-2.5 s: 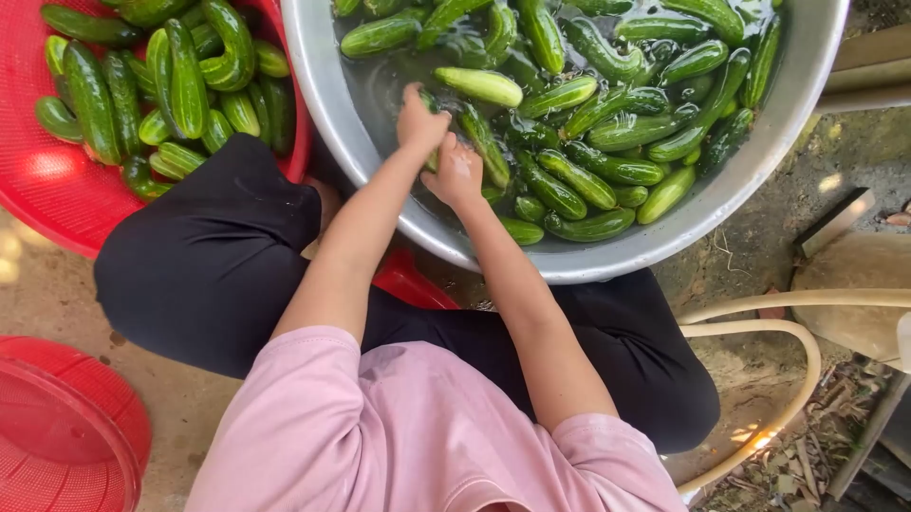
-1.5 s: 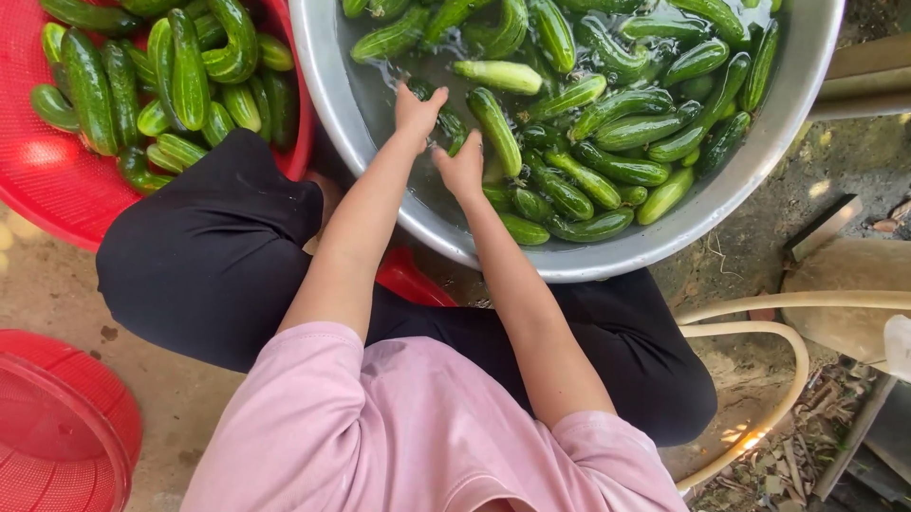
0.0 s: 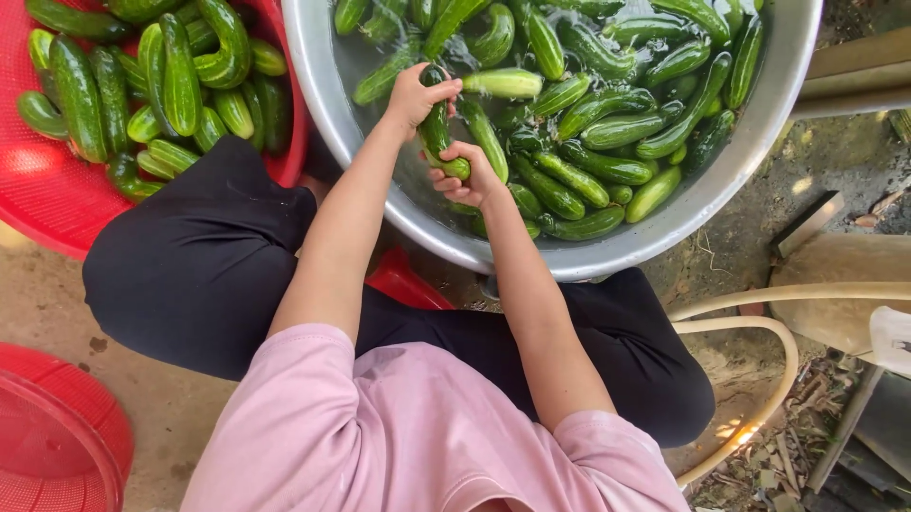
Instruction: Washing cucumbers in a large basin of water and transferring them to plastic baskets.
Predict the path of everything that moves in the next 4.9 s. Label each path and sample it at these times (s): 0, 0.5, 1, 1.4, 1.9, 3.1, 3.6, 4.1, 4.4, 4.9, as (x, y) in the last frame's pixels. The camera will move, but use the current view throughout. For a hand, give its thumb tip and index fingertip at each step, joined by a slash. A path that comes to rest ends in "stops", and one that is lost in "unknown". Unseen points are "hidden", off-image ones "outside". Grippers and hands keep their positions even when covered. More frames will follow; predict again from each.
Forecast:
thick dark green cucumber: (438, 124) (464, 112) (471, 86) (440, 105) (445, 107) hidden hidden (115, 1) stops
pale green cucumber: (503, 82) (503, 82) (503, 82) (503, 82) (503, 82) hidden (400, 154) (466, 109) (574, 102) (625, 127)
left hand: (462, 83)/(449, 86) (473, 36)/(487, 65) (497, 64)/(479, 45) (434, 72)/(420, 109) (484, 123)/(434, 113) (133, 70)/(143, 54) (430, 22)/(439, 25) (471, 80)/(439, 119) (504, 89)/(481, 132) (505, 104)/(487, 142)
right hand: (443, 155)/(424, 158) (461, 148)/(442, 136) (458, 122)/(478, 99) (447, 135)/(474, 112) (456, 144)/(474, 128) (497, 126)/(515, 87) (445, 166)/(456, 110) (457, 125)/(464, 106) (522, 87)/(547, 77) (564, 75)/(544, 102)

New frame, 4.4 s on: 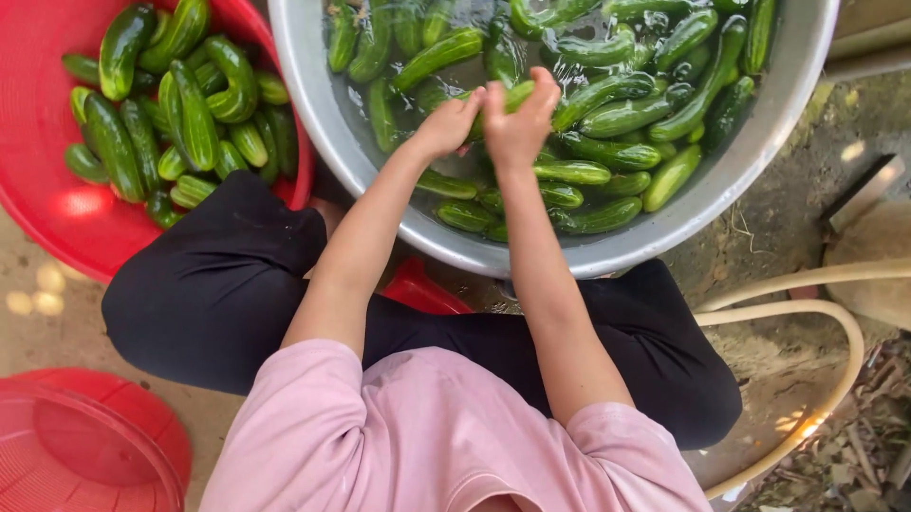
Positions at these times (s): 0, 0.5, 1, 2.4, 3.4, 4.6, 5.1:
pale green cucumber: (494, 108) (507, 118) (482, 134) (446, 118) (446, 117) (445, 96) (249, 67)
left hand: (483, 89)/(466, 135) (487, 104)/(472, 144) (480, 144)/(469, 133) (453, 87)/(456, 115) (465, 98)/(460, 106) (416, 39)/(439, 56) (178, 83)/(213, 66)
right hand: (502, 84)/(528, 71) (544, 66)/(528, 97) (521, 112)/(495, 114) (483, 108)/(480, 102) (516, 102)/(491, 104) (447, 125)/(463, 101) (464, 119)/(487, 100)

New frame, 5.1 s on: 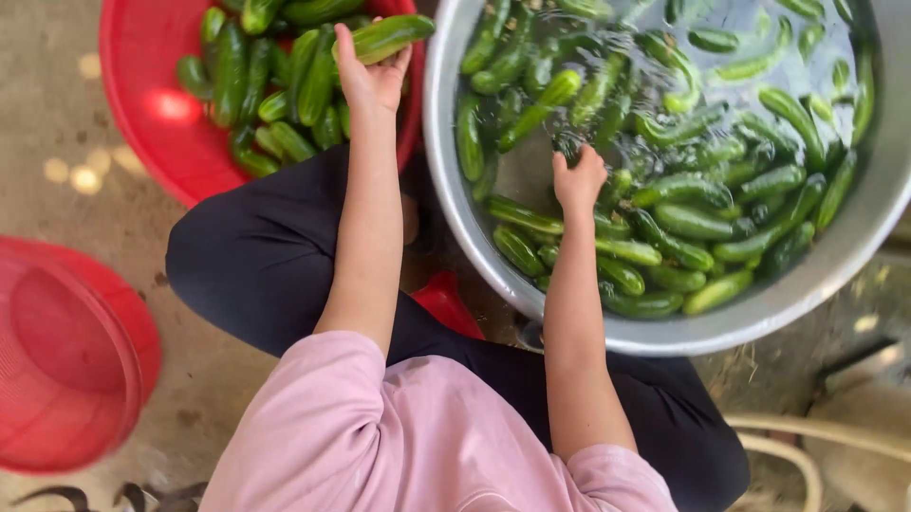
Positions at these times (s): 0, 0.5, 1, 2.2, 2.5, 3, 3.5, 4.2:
pale green cucumber: (387, 37) (281, 39) stops
long tapered green cucumber: (568, 148) (547, 170) (582, 115) (565, 130) (564, 140) (546, 146) (565, 147) (557, 132)
left hand: (340, 28)/(370, 25) (391, 29)/(399, 29) (572, 128)/(567, 114) (558, 116)/(553, 123) (558, 101)/(561, 108) (566, 102)/(531, 115) (586, 121)/(578, 128) (563, 70)/(574, 113)
right hand: (561, 153)/(583, 145) (537, 182)/(567, 174) (573, 131)/(580, 126) (557, 151)/(575, 139) (596, 136)/(553, 165) (531, 184)/(556, 168) (547, 177)/(554, 174) (534, 168)/(573, 148)

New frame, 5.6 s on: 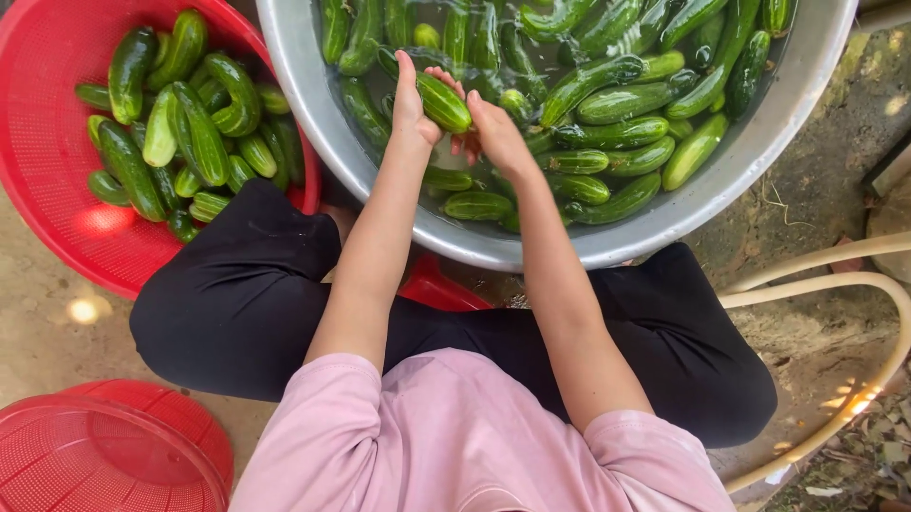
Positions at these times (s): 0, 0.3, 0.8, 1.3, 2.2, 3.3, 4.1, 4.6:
long tapered green cucumber: (433, 97) (425, 79) (422, 68) (427, 62) (427, 65) (387, 68) (461, 50) (490, 95)
left hand: (396, 49)/(431, 72) (379, 35)/(426, 50) (370, 43)/(424, 38) (375, 32)/(425, 30) (395, 36)/(423, 37) (357, 38)/(402, 58) (448, 57)/(473, 49) (480, 65)/(505, 80)
right hand: (469, 93)/(443, 98) (471, 97)/(464, 79) (469, 91)/(475, 89) (488, 79)/(484, 81) (484, 82)/(480, 82) (487, 114)/(505, 117) (447, 76)/(439, 39) (568, 64)/(535, 63)

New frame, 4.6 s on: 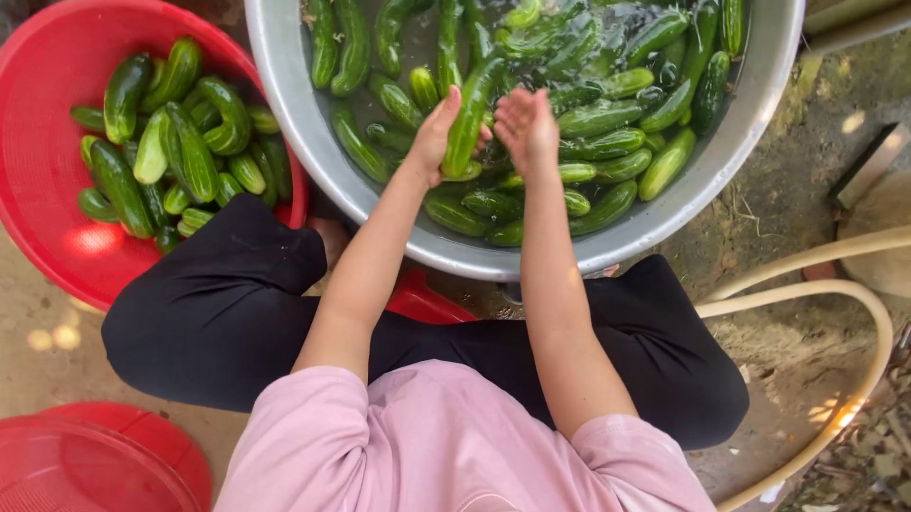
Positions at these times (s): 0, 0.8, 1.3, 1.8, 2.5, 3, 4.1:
long tapered green cucumber: (468, 118) (444, 115) (418, 111) (439, 103) (434, 100) (439, 100) (446, 117)
left hand: (458, 92)/(482, 105) (468, 117)/(439, 119) (421, 69)/(419, 83) (448, 96)/(437, 102) (458, 97)/(436, 79) (441, 100)/(422, 92) (437, 87)/(462, 93)
right hand: (540, 91)/(510, 91) (447, 154)/(466, 114) (433, 153)/(439, 128) (439, 127)/(460, 123) (454, 137)/(471, 104) (452, 131)/(459, 127) (456, 98)/(448, 72)

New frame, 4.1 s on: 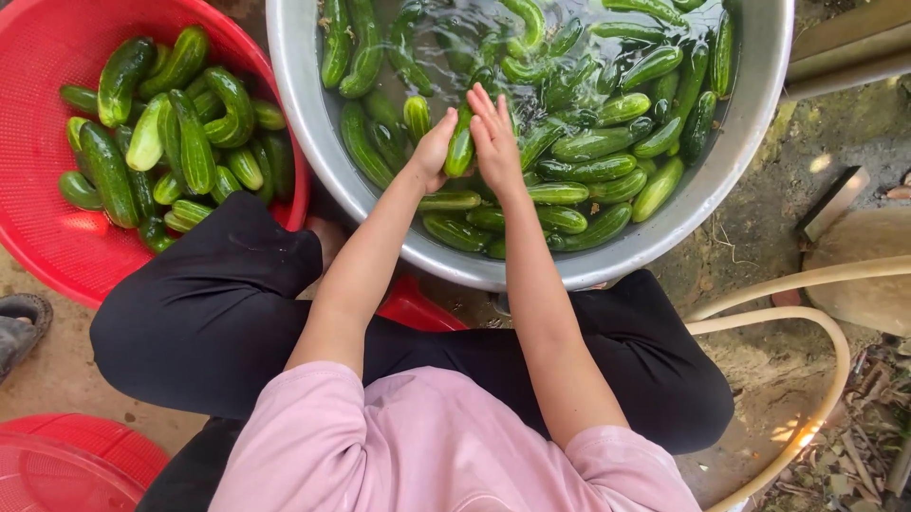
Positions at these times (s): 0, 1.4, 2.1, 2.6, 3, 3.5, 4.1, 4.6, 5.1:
long tapered green cucumber: (463, 134) (232, 154) stops
short striped green cucumber: (417, 119) (435, 127) (444, 132) (442, 132) (446, 129) (422, 131) (439, 119) (435, 122) (449, 131)
left hand: (454, 104)/(476, 112) (429, 98)/(401, 73) (420, 98)/(428, 100) (383, 85)/(409, 108) (429, 155)/(414, 120) (429, 98)/(401, 90) (455, 79)/(442, 91) (431, 68)/(428, 64) (454, 108)/(433, 95)
right hand: (473, 117)/(466, 90) (433, 145)/(443, 140) (446, 165)/(460, 127) (448, 161)/(459, 129) (446, 150)/(461, 147) (425, 165)/(440, 165) (441, 156)/(454, 146) (436, 165)/(435, 158) (454, 171)/(471, 148)

